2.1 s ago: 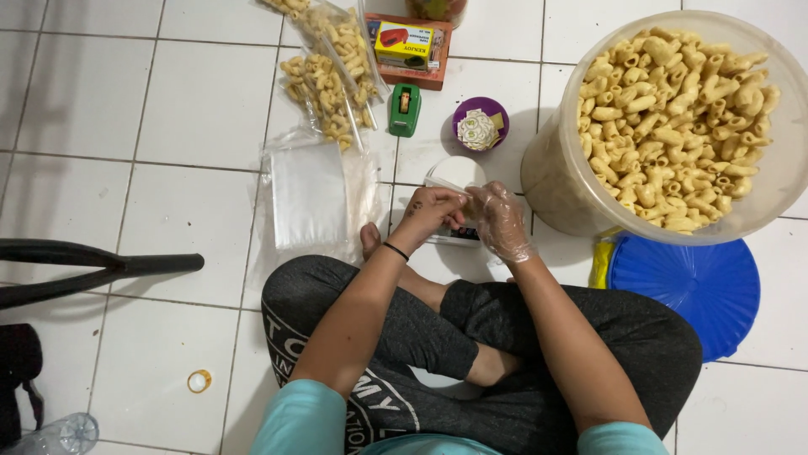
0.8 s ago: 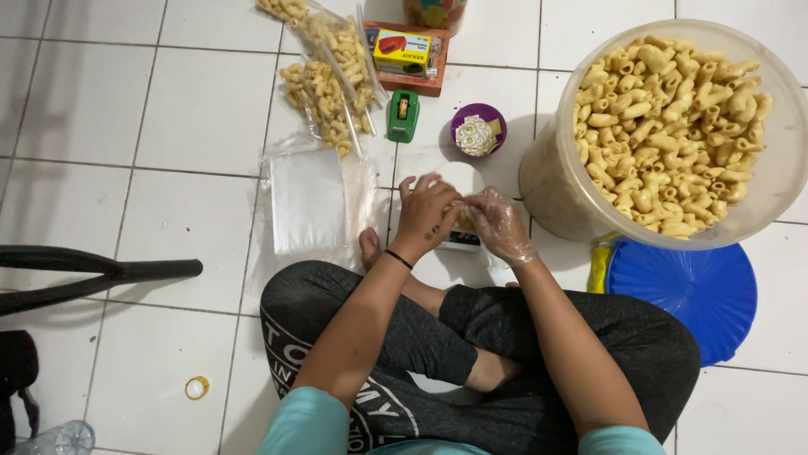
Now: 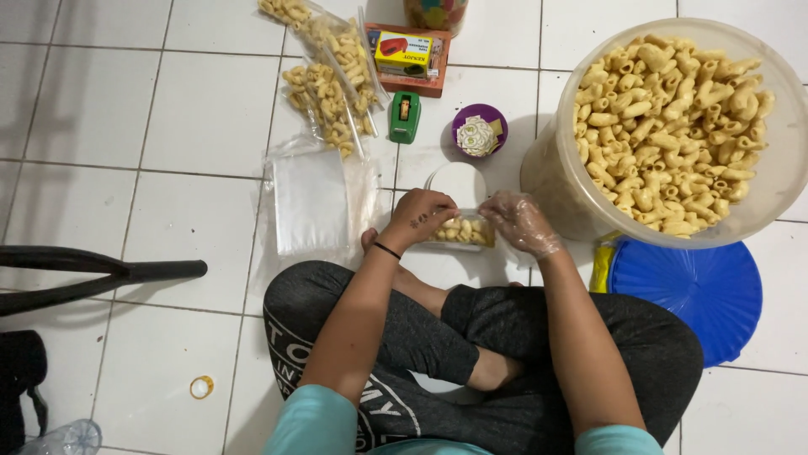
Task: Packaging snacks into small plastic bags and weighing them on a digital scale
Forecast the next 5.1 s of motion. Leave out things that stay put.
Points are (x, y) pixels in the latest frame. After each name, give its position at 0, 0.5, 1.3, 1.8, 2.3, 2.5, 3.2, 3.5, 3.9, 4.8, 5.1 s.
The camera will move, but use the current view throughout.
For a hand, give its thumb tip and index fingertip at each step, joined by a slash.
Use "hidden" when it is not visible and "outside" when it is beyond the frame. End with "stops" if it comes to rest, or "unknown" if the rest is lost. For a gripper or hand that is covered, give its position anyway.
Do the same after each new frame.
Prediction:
small clear bag filled with snacks: (463, 229) (463, 215) (402, 140) outside stops
stack of empty clear plastic bags: (311, 202) (311, 202) (311, 202) (311, 202) (311, 202) (308, 187) (310, 162) (320, 180) (322, 176) (301, 188) (293, 186)
single clear plastic bag: hidden hidden hidden hidden hidden hidden hidden hidden hidden (361, 214) (405, 193)
left hand: (455, 215)/(456, 214) (436, 197)/(439, 196) (373, 170)/(379, 175) (364, 147)/(368, 149) (363, 145)/(368, 147) (304, 139)/(293, 136) (304, 159)/(318, 162) (303, 167)/(314, 163) (301, 165)/(312, 170) (277, 197)/(266, 205) (308, 164)/(308, 166)
right hand: (483, 215)/(479, 211) (497, 208)/(496, 207) (408, 142)/(412, 154) (362, 183)/(356, 162) (339, 188)/(343, 174) (343, 184)/(351, 174) (319, 172)/(309, 154) (321, 210)/(307, 208) (334, 209)/(339, 204) (403, 203)/(396, 201) (427, 188)/(423, 183)

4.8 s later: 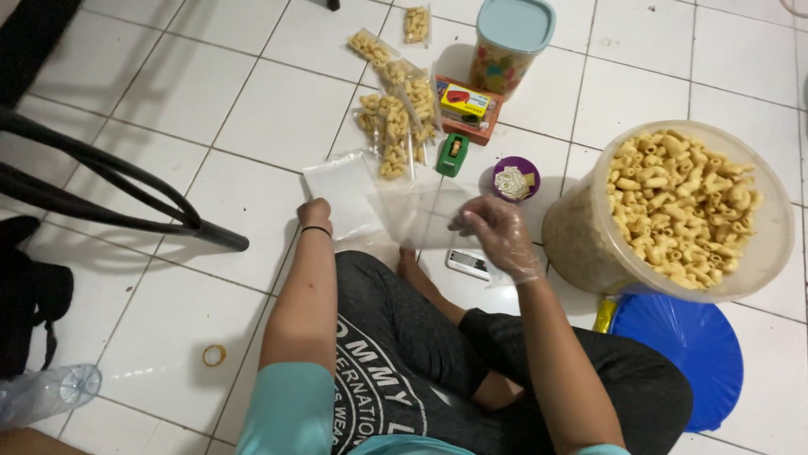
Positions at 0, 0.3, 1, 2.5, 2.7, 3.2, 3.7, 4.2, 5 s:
single clear plastic bag: (423, 215) (462, 206) (351, 228) (499, 216) (499, 211) (495, 213) (495, 216) (488, 226) (489, 239)
left hand: (323, 198)/(309, 204) (364, 173)/(361, 176) (338, 199)/(344, 211) (465, 212)/(467, 203) (459, 208)/(457, 196) (459, 200)/(457, 207) (462, 201)/(458, 215) (449, 207)/(451, 217) (460, 223)/(463, 226)
right hand: (461, 212)/(455, 210) (481, 206)/(479, 201) (359, 233)/(365, 228) (539, 224)/(545, 222) (538, 221)/(542, 220) (535, 219)/(537, 221) (531, 219)/(528, 226) (523, 232)/(520, 236) (519, 245)/(518, 245)

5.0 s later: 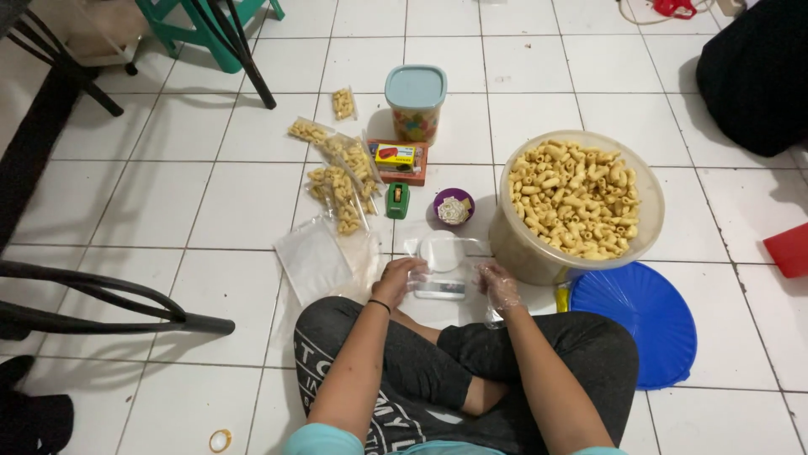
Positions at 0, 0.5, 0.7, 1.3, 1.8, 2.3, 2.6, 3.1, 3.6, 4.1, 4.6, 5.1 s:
single clear plastic bag: (448, 265) (447, 265) (448, 271) (437, 283) (442, 278) (436, 262) (440, 265) (440, 270) (455, 268) (468, 264) (459, 278) (462, 275)
left hand: (417, 259)/(422, 260) (415, 252)/(417, 270) (420, 256)/(427, 260) (443, 275)/(437, 291) (430, 273)/(429, 284) (437, 270)/(428, 288) (444, 279)/(434, 294) (449, 284)/(445, 294) (460, 288)/(457, 296) (465, 285)/(459, 301) (460, 296)/(451, 307) (457, 296)/(448, 306)
right hand: (477, 264)/(478, 264) (475, 271)/(476, 268) (480, 265)/(484, 261) (441, 276)/(440, 275) (456, 274)/(459, 266) (441, 280)/(434, 273) (450, 275)/(446, 268) (448, 261)/(446, 265) (462, 268)/(456, 260) (464, 265)/(464, 265) (455, 258)/(458, 260) (455, 264)/(458, 267)

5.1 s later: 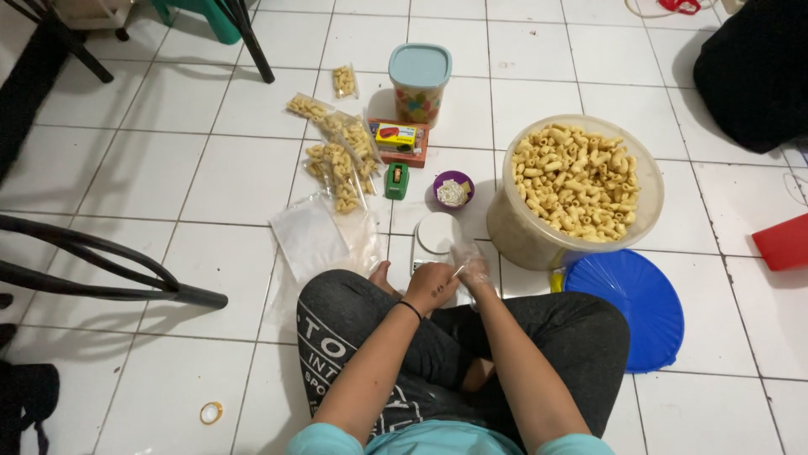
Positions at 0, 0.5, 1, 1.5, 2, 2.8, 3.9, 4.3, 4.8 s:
single clear plastic bag: (460, 257) (442, 257) (436, 256) (466, 261) (461, 264) (467, 275) (496, 248) (500, 241) (507, 242)
left hand: (455, 275)/(446, 286) (435, 233)/(431, 235) (409, 238)/(426, 241) (477, 286)/(456, 247) (447, 283)/(452, 250) (458, 266)/(462, 255) (478, 240)/(475, 252) (484, 227)/(485, 226) (498, 229)/(499, 225)
right hand: (452, 247)/(455, 250) (432, 261)/(432, 240) (432, 272)/(425, 254) (453, 252)/(455, 250) (445, 268)/(453, 270) (486, 258)/(490, 254) (544, 208)/(566, 183) (533, 198)/(542, 185) (541, 211)/(543, 191)

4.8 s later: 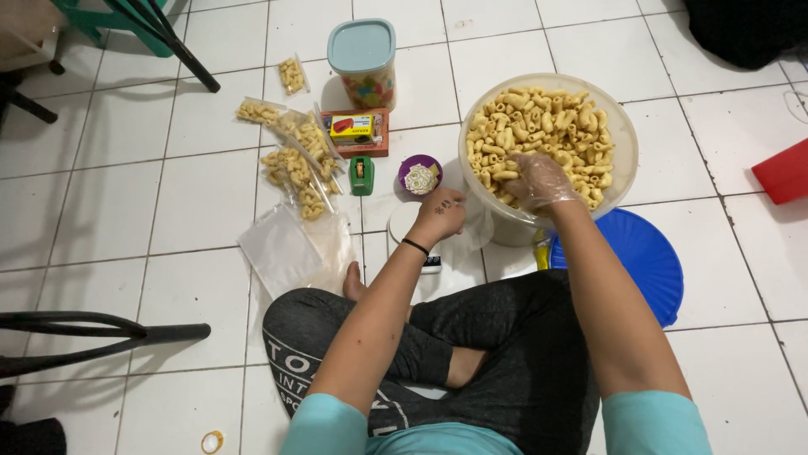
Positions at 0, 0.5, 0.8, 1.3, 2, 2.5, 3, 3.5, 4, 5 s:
single clear plastic bag: (475, 222) (474, 222) (475, 229) (487, 226) (480, 232) (476, 230) (467, 230) (450, 247) stops
left hand: (462, 211)/(465, 206) (463, 207)/(461, 199) (466, 205)/(467, 205) (467, 197)/(473, 200) (465, 196)/(474, 197) (460, 197)/(470, 195) (452, 200)/(457, 197) (433, 215)/(437, 210) (430, 224)/(435, 220) (428, 225)/(435, 221)
right hand: (506, 184)/(507, 160) (505, 168)/(502, 163) (473, 198)/(468, 190) (491, 214)/(494, 214) (475, 209)/(479, 202) (462, 197)/(468, 182) (468, 193)/(454, 176) (490, 242)/(490, 239) (477, 251)/(483, 243) (480, 237)/(482, 247)

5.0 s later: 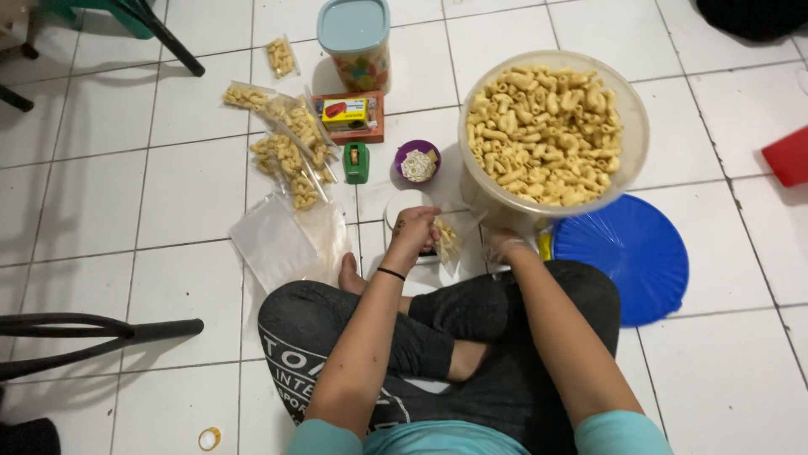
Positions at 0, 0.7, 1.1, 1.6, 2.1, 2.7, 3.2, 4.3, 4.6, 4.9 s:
single clear plastic bag: (449, 239) (459, 237) (453, 233) (455, 235) (446, 230) (461, 234) (485, 238) (478, 251) (449, 257) (436, 250)
left hand: (432, 217)/(438, 212) (438, 214)/(445, 207) (431, 210)/(438, 206) (432, 211)/(439, 208) (430, 204)/(437, 202) (440, 210)/(446, 209) (470, 210)/(473, 208) (462, 211)/(467, 224) (436, 216)/(443, 229) (411, 233)/(421, 229)
right hand: (484, 228)/(486, 238) (569, 289)/(572, 279) (515, 277)/(526, 260) (471, 271)/(483, 241) (496, 284)/(500, 265) (492, 328)/(491, 321) (537, 322)/(537, 312) (484, 243)/(487, 227) (465, 212)/(483, 218) (451, 231)/(449, 226)

